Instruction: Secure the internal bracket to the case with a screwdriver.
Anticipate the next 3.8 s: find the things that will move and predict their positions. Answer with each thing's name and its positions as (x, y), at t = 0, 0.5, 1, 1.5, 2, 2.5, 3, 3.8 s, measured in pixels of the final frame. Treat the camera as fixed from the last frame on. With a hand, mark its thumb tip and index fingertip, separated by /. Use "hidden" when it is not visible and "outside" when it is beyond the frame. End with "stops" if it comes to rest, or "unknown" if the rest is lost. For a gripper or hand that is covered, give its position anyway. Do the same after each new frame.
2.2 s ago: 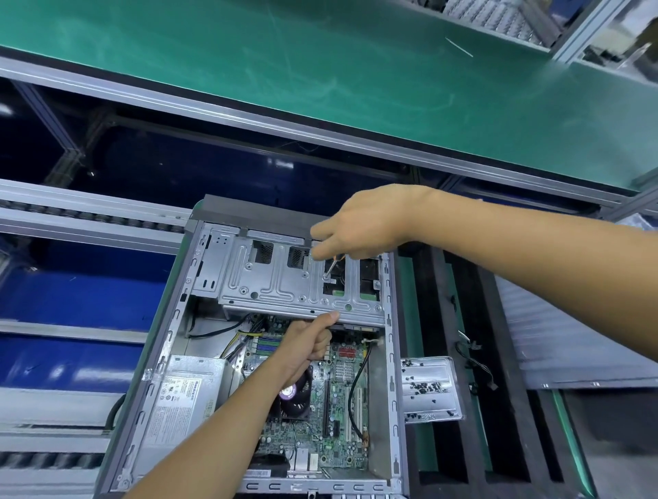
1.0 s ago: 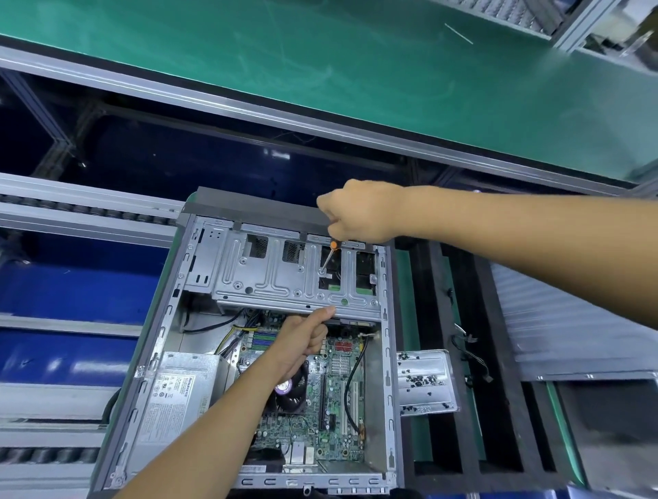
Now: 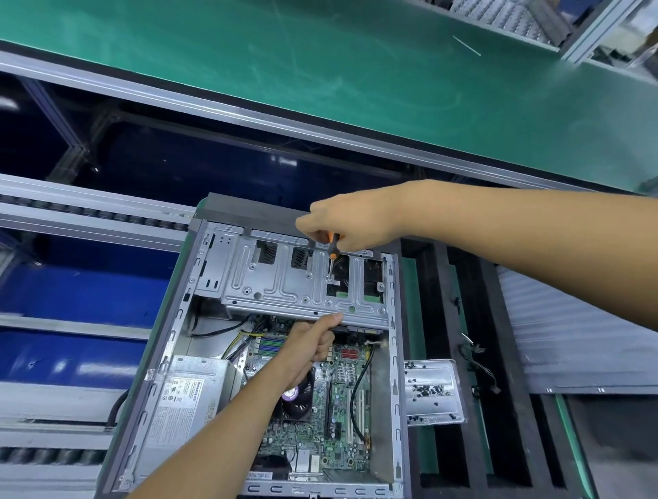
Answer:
orange and black screwdriver: (333, 250) (332, 263) (355, 249) (339, 251) (344, 247) (336, 252) (339, 252) (359, 251)
left hand: (341, 317)/(324, 343) (340, 316)/(319, 342) (340, 317)/(325, 342) (339, 316)/(318, 340) (340, 317)/(320, 340) (339, 317)/(337, 344) (339, 317)/(332, 346) (342, 314)/(317, 342)
right hand: (344, 236)/(328, 238) (325, 244)/(317, 229) (365, 242)/(379, 239) (348, 234)/(334, 228) (353, 230)/(340, 227) (333, 241)/(323, 229) (345, 228)/(340, 229) (362, 235)/(371, 234)

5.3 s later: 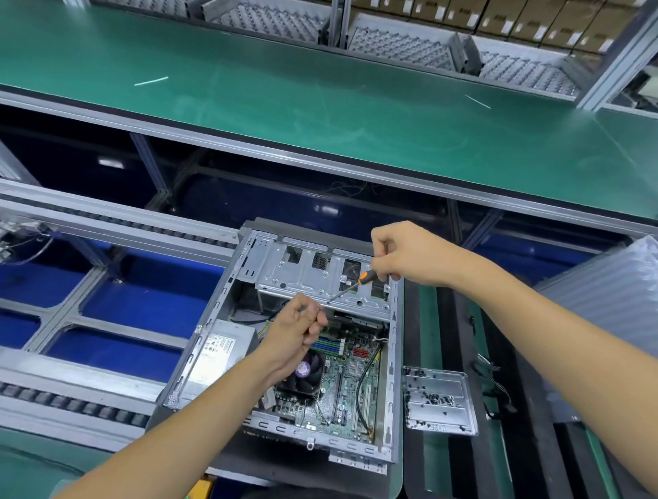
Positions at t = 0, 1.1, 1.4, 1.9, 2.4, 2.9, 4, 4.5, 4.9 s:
orange and black screwdriver: (365, 277) (362, 278) (361, 276) (361, 271) (372, 259) (371, 257) (359, 263) (348, 263) (349, 267)
left hand: (316, 306)/(315, 311) (327, 302)/(323, 311) (329, 304)/(326, 313) (324, 300)/(336, 307) (336, 314)/(334, 326) (338, 317)/(334, 336) (339, 312)/(335, 335) stops
right hand: (374, 271)/(386, 267) (373, 269)/(386, 261) (368, 270)/(382, 264) (369, 264)/(381, 260) (379, 252)/(391, 249) (378, 250)/(388, 246) (362, 256)/(373, 250) (352, 259)/(353, 255) (351, 262)/(353, 260)

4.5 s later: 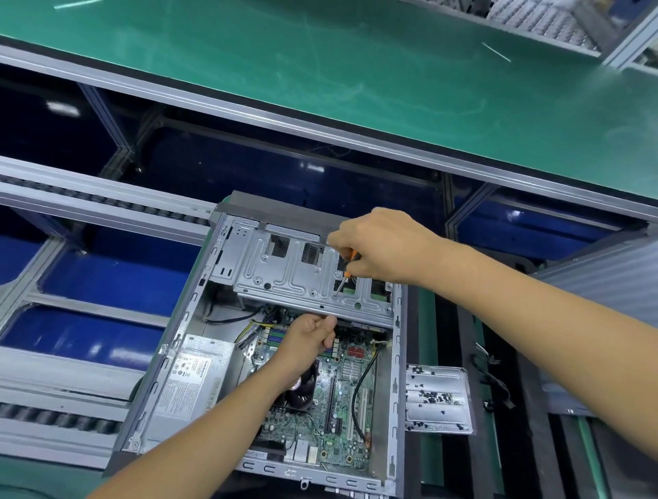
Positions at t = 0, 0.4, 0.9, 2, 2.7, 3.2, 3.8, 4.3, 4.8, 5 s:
right hand: (353, 261)/(356, 259) (353, 266)/(356, 267) (351, 262)/(336, 248) (342, 260)/(348, 259) (344, 257)/(347, 254) (357, 261)/(350, 269) (359, 262)/(338, 263) (355, 264)/(330, 258) (351, 259)/(334, 259) (349, 255)/(345, 252)

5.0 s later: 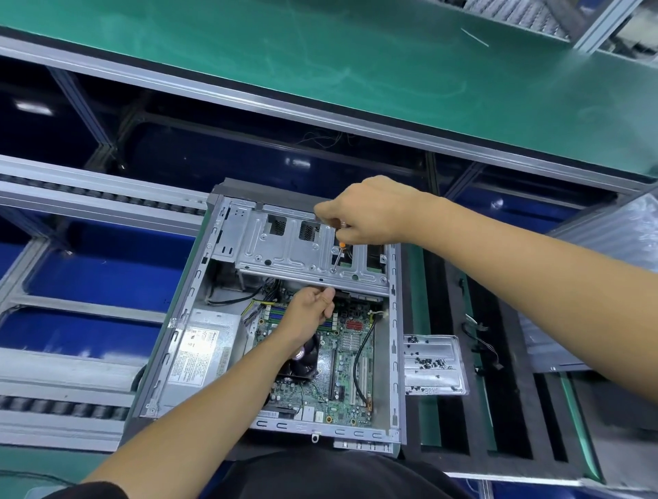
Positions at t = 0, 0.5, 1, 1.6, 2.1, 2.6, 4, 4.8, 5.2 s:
left hand: (331, 289)/(327, 313) (331, 288)/(327, 313) (332, 287)/(327, 314) (332, 288)/(326, 311) (331, 289)/(326, 311) (331, 288)/(325, 312) (330, 289)/(326, 313) (331, 287)/(326, 311) (332, 303)/(334, 306)
right hand: (346, 226)/(342, 223) (352, 225)/(338, 220) (357, 228)/(331, 223) (343, 226)/(335, 215) (350, 223)/(355, 218) (342, 223)/(338, 218) (352, 225)/(349, 222) (347, 224)/(349, 227) (351, 220)/(360, 215)

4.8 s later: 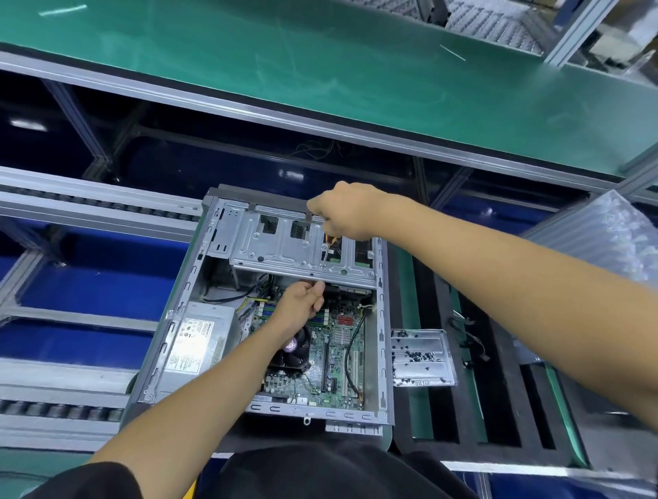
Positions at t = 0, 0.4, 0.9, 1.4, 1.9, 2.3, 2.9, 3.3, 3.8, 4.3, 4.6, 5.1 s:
orange and black screwdriver: (333, 239) (335, 229) (368, 247) (382, 262) (406, 259) (406, 251) (410, 234) (425, 206) (412, 210) (400, 211) stops
left hand: (322, 282)/(317, 304) (322, 297)/(325, 300) (307, 295)/(306, 290) (316, 279)/(312, 283) (341, 273)/(338, 277) (348, 264)/(350, 268) (353, 261)/(358, 258) (366, 230)/(371, 229) (366, 246)/(373, 248) (364, 247)/(366, 247) (383, 248)/(376, 240) (378, 245)/(374, 240)
right hand: (334, 219)/(336, 221) (337, 214)/(344, 208) (378, 244)/(378, 250) (393, 258)/(398, 265) (416, 254)/(418, 263) (414, 248)/(416, 252) (418, 230)/(424, 231) (433, 200)/(438, 202) (410, 209)/(418, 211) (396, 208)/(406, 211) (392, 205)/(411, 211) (396, 212)/(387, 202)

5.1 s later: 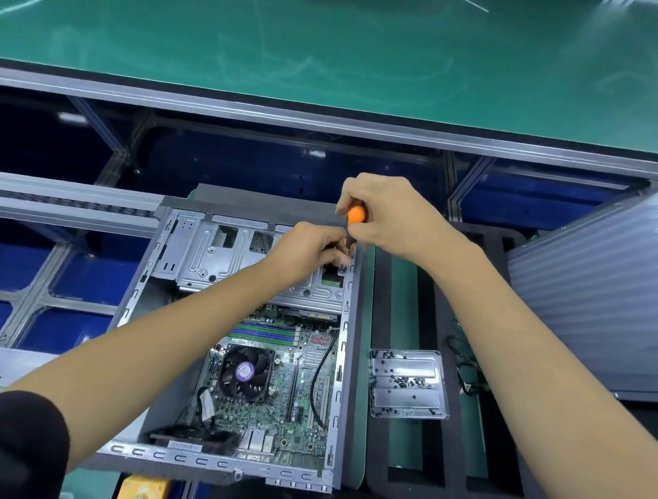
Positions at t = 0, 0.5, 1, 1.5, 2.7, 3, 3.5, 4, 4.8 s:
orange and black screwdriver: (355, 226) (344, 236) (354, 234) (354, 234) (353, 234) (348, 240) stops
right hand: (355, 228)/(342, 217) (363, 229)/(348, 218) (351, 217)/(375, 220) (350, 218)/(367, 214) (359, 221)/(359, 211) (359, 227)/(340, 220) (357, 226)/(344, 214) (346, 224)/(342, 207) (347, 225)/(348, 213)

